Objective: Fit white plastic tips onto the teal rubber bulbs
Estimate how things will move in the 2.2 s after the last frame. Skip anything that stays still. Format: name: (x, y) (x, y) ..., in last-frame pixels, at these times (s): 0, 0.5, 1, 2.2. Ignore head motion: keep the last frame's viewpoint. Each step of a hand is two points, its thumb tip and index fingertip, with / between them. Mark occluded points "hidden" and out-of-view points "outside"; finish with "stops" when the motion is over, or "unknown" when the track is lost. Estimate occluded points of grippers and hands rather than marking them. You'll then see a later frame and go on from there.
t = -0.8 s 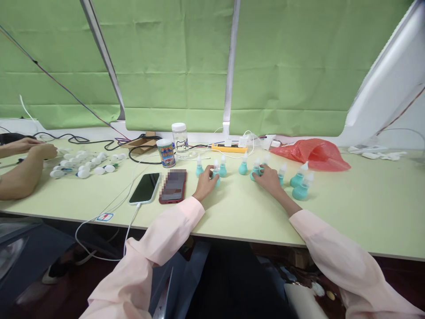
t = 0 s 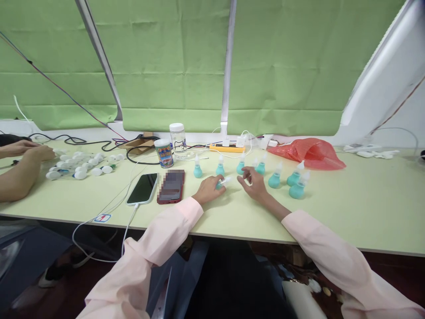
left hand: (223, 187)/(224, 181) (233, 191)/(232, 187) (230, 185)/(226, 177) (227, 179)/(226, 179)
right hand: (240, 177)/(243, 170) (230, 176)/(236, 190) (230, 184)/(237, 187) (230, 182)/(231, 178)

